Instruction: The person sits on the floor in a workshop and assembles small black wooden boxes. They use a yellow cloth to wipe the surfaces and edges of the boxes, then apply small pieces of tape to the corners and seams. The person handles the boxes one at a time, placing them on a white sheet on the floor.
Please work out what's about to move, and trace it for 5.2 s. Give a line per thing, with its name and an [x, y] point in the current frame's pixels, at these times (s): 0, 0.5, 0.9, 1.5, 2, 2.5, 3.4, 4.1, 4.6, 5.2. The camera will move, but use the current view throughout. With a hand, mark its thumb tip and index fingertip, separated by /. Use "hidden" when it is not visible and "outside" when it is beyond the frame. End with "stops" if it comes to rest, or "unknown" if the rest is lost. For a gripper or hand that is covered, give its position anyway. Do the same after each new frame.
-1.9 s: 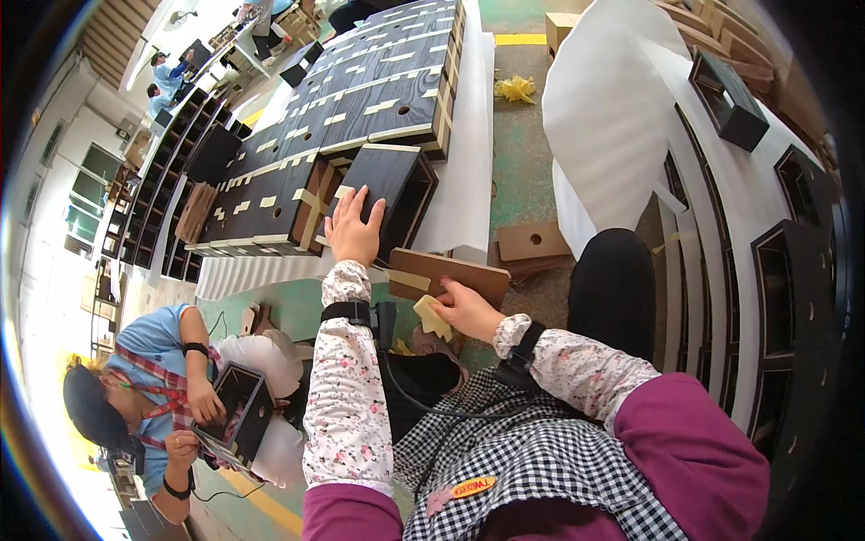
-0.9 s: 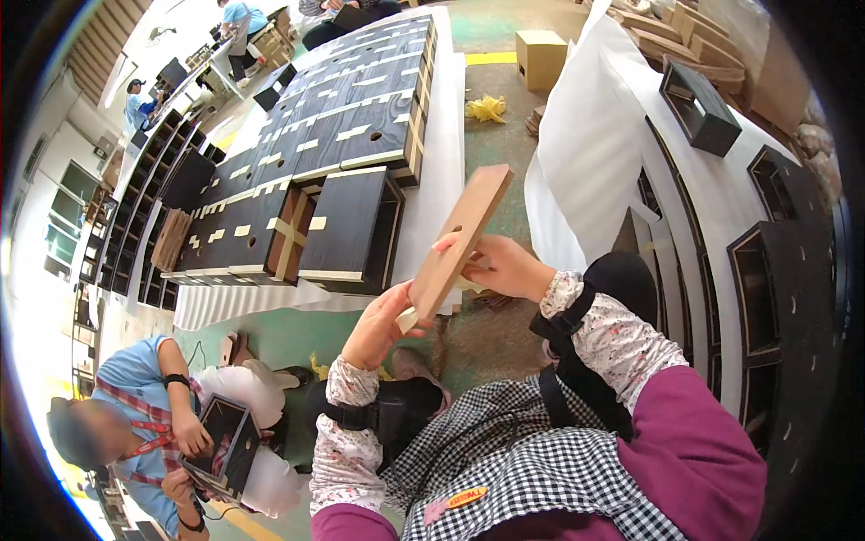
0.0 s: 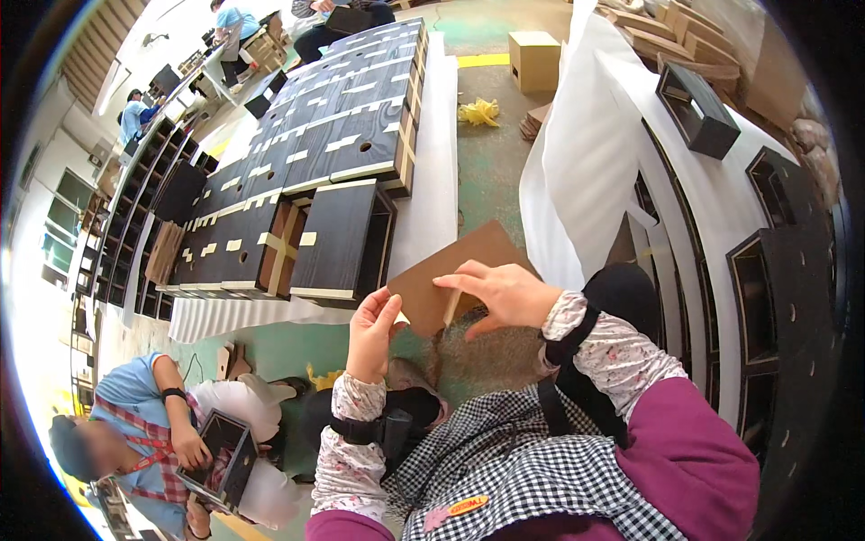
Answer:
brown panel with a hole: [459, 277] [469, 284] [497, 268] [485, 270] [501, 267] stops
crumpled wad of yellow masking tape: [466, 306] [481, 244] [495, 270] [495, 270] [539, 274] [517, 275] [423, 280] [403, 303] [424, 303] [414, 277]
strip of masking tape: [400, 316] [426, 324] [413, 308] [419, 313] [427, 313] [432, 311] [402, 268] [398, 304] [395, 313] [374, 270]
large white foam sheet: [578, 156] [578, 156] [578, 156] [578, 156] [574, 162] [576, 135] [550, 138] stops
left hand: [394, 298]/[395, 288] [413, 333]/[418, 315] [393, 302]/[410, 294] [405, 304]/[421, 299] [415, 308]/[426, 301] [423, 307]/[431, 297] [409, 296]/[386, 267] [382, 296]/[385, 294] [381, 301]/[380, 298] [305, 261]/[310, 264]
right hand: [469, 324]/[449, 280] [477, 277]/[457, 253] [499, 275]/[491, 256] [507, 269]/[500, 258] [549, 281]/[539, 256] [575, 241]/[577, 241] [417, 266]/[394, 273] [409, 308]/[367, 260] [402, 302]/[406, 310] [393, 268]/[389, 276]

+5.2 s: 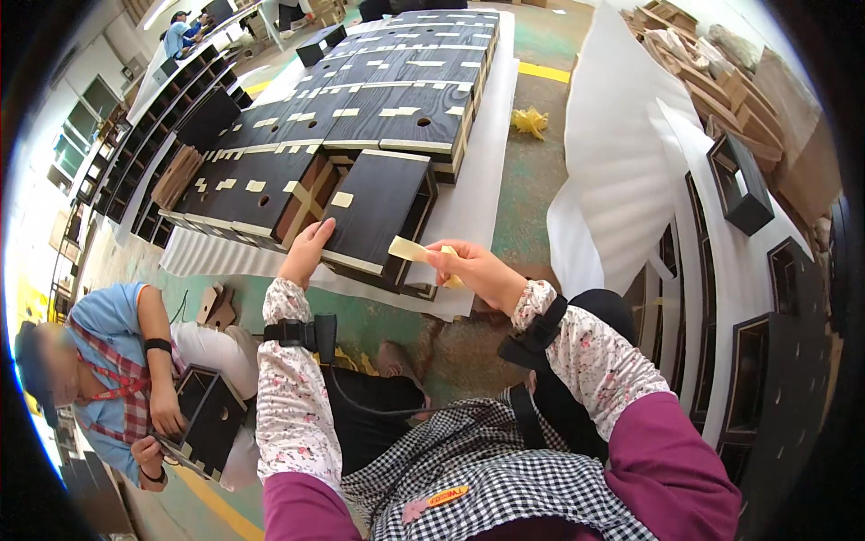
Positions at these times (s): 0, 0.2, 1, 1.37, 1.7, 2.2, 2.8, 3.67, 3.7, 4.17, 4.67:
small black wooden box: [380, 214] [373, 218] [376, 220] [372, 218] [373, 222] [365, 217] [363, 215] [361, 212] [362, 210] [368, 213] [371, 215]
crumpled wad of yellow masking tape: [447, 268] [435, 267] [457, 238] [463, 238] [445, 217] [429, 279] [426, 220] [424, 227] [420, 228] [420, 288] [497, 280]
strip of masking tape: [408, 250] [407, 241] [437, 205] [442, 208] [426, 200] hidden hidden hidden hidden hidden hidden
left hand: [330, 222]/[332, 225] [321, 232]/[326, 231] [419, 252]/[410, 240] [421, 236]/[416, 228] [407, 255]/[391, 203] [407, 236]/[381, 189] unknown
right hand: [430, 254]/[420, 260] [428, 246]/[415, 251] [455, 212]/[443, 218] [459, 215]/[447, 221] [446, 226]/[444, 212] [441, 275]/[437, 268] [434, 236]/[427, 211] [426, 203]/[420, 221] [419, 204]/[415, 222] [417, 260]/[415, 278] [503, 281]/[483, 284]

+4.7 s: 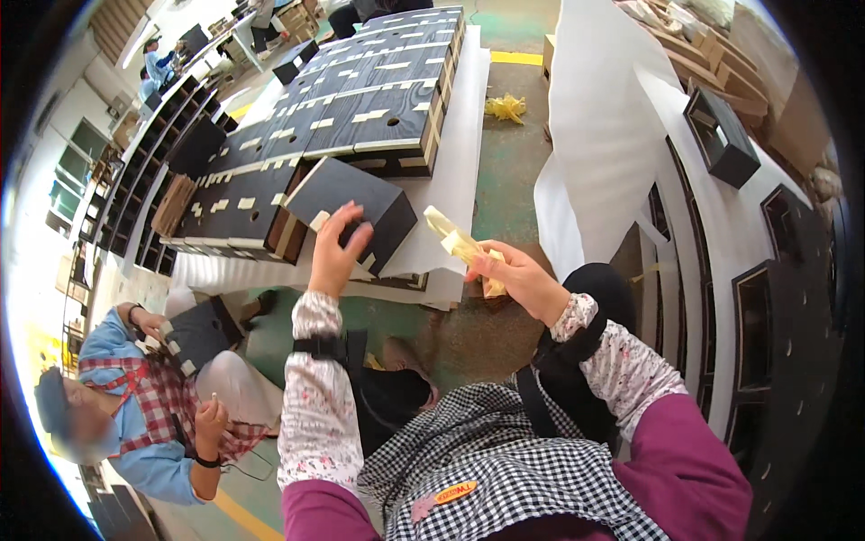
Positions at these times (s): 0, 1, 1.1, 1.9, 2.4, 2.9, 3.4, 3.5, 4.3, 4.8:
small black wooden box: [351, 214] [337, 211] [335, 210] [346, 204] [344, 202] [348, 203] [352, 201] stops
brown panel with a hole: hidden hidden hidden [315, 231] [313, 232] [324, 236] [338, 236] [341, 236] [361, 236] [362, 238]
crumpled wad of yellow masking tape: [473, 257] [364, 212] [361, 216] [374, 225] [384, 207] [425, 209] [407, 227] [407, 231] [412, 238] [404, 223]
left hand: [364, 228]/[359, 211] [370, 254]/[355, 233] [370, 256]/[354, 232] [385, 246]/[358, 213] [395, 235]/[365, 205] [406, 224]/[382, 199] [345, 209]/[329, 208] [343, 208]/[328, 211] [331, 200]/[321, 206] [334, 218]/[330, 213]
right hand: [477, 257]/[461, 263] [372, 220]/[366, 206] [373, 223]/[365, 209] [394, 248]/[388, 244] [400, 222]/[386, 209] [444, 221]/[435, 222] [426, 226]/[415, 235] [423, 227]/[413, 234] [421, 239]/[413, 242] [415, 226]/[407, 234]

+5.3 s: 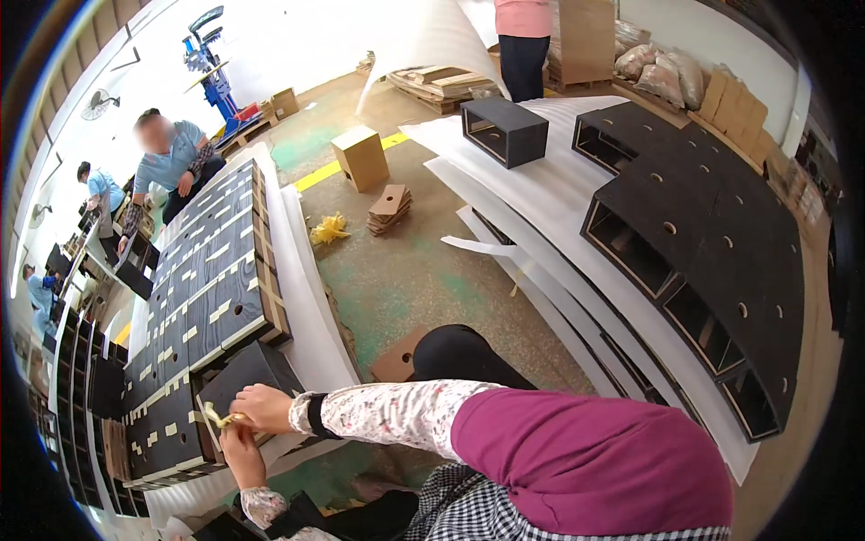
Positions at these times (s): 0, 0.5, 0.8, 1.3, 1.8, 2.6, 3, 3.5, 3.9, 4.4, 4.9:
small black wooden box: [253, 390] [253, 412] [262, 422] [270, 411] [280, 357] [257, 411] [258, 406] [260, 398] [259, 400] [258, 409] [261, 396]
brown panel with a hole: [274, 427] [279, 434] [293, 432] [301, 422] [293, 419] [282, 415] [284, 408] [287, 396] [288, 408] [283, 414] [288, 400]
crumpled wad of yellow masking tape: [223, 419] [224, 389] [243, 363] [296, 406] [312, 353] [315, 476] [380, 483] [307, 440] [298, 416] [289, 388] [328, 297]
left hand: [246, 429]/[241, 423] [308, 443]/[305, 442] [339, 447]/[326, 432] [362, 445]/[359, 436] [296, 400]/[258, 378] [267, 415]/[232, 399] unknown
right hand: [241, 421]/[239, 415] [250, 395]/[253, 391] [256, 374]/[257, 377] [293, 406]/[304, 416] [317, 420]/[305, 416] [328, 474]/[332, 474] [383, 467]/[381, 462] [312, 425]/[285, 419] [303, 414]/[288, 404] [302, 381]/[304, 373] [345, 290]/[347, 286]

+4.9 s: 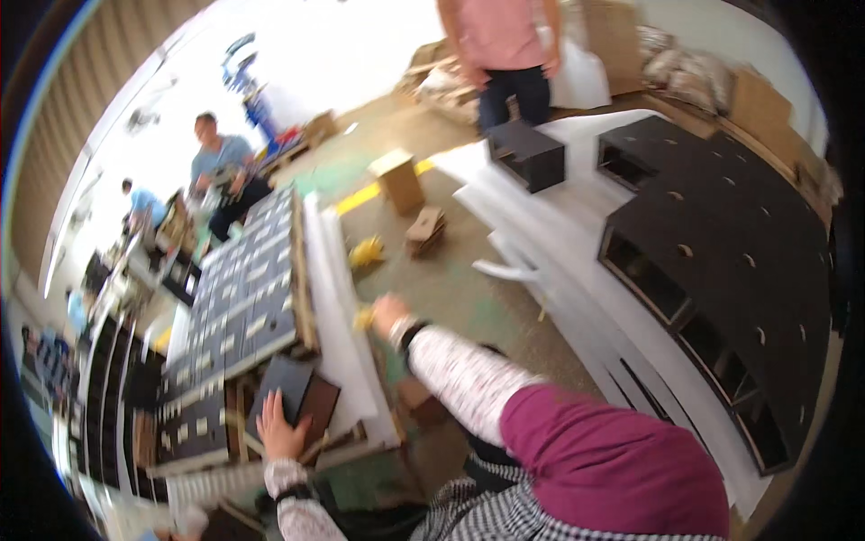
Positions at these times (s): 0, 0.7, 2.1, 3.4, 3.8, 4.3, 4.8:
small black wooden box: [293, 403] [293, 406] [297, 404] [301, 393] [297, 402] [300, 410] [299, 420]
brown panel with a hole: [318, 408] [314, 411] [428, 380] [393, 405] stops
crumpled wad of yellow masking tape: [364, 319] [323, 454] [433, 413] [420, 475] [346, 348] [329, 366] [337, 363]
left hand: [313, 418]/[281, 389] [304, 412]/[283, 393] [309, 415]/[285, 393] [312, 396]/[296, 374] [311, 404]/[291, 387] [270, 421]/[257, 420] [269, 439]/[282, 435]
right hand: [379, 314]/[382, 309] [334, 448]/[316, 422] [433, 408]/[433, 402] [414, 468]/[413, 462] [352, 356]/[344, 356] [334, 367]/[325, 368] [333, 363]/[325, 369]

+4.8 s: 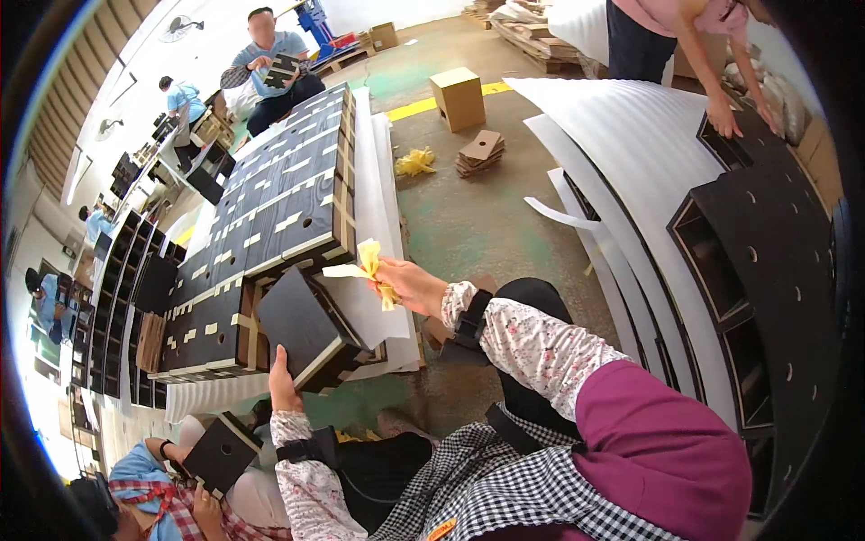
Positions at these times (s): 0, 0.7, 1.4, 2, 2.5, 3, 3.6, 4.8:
crumpled wad of yellow masking tape: [372, 270] [366, 300] [377, 319] [376, 289] [386, 349] [398, 349] [388, 365] [383, 342]
left hand: [276, 348]/[291, 343] [364, 344]/[342, 316] [357, 355]/[362, 322] [398, 367]/[390, 360] [375, 350]/[373, 345] [395, 358]/[392, 347] [374, 361]/[377, 353] [358, 350]/[359, 356]
right hand: [367, 269]/[356, 276] [359, 298]/[344, 298] [377, 322]/[350, 321] [398, 298]/[381, 280] [390, 332]/[370, 326] [388, 379]/[346, 350] [399, 373]/[356, 352] [375, 359]/[370, 351]

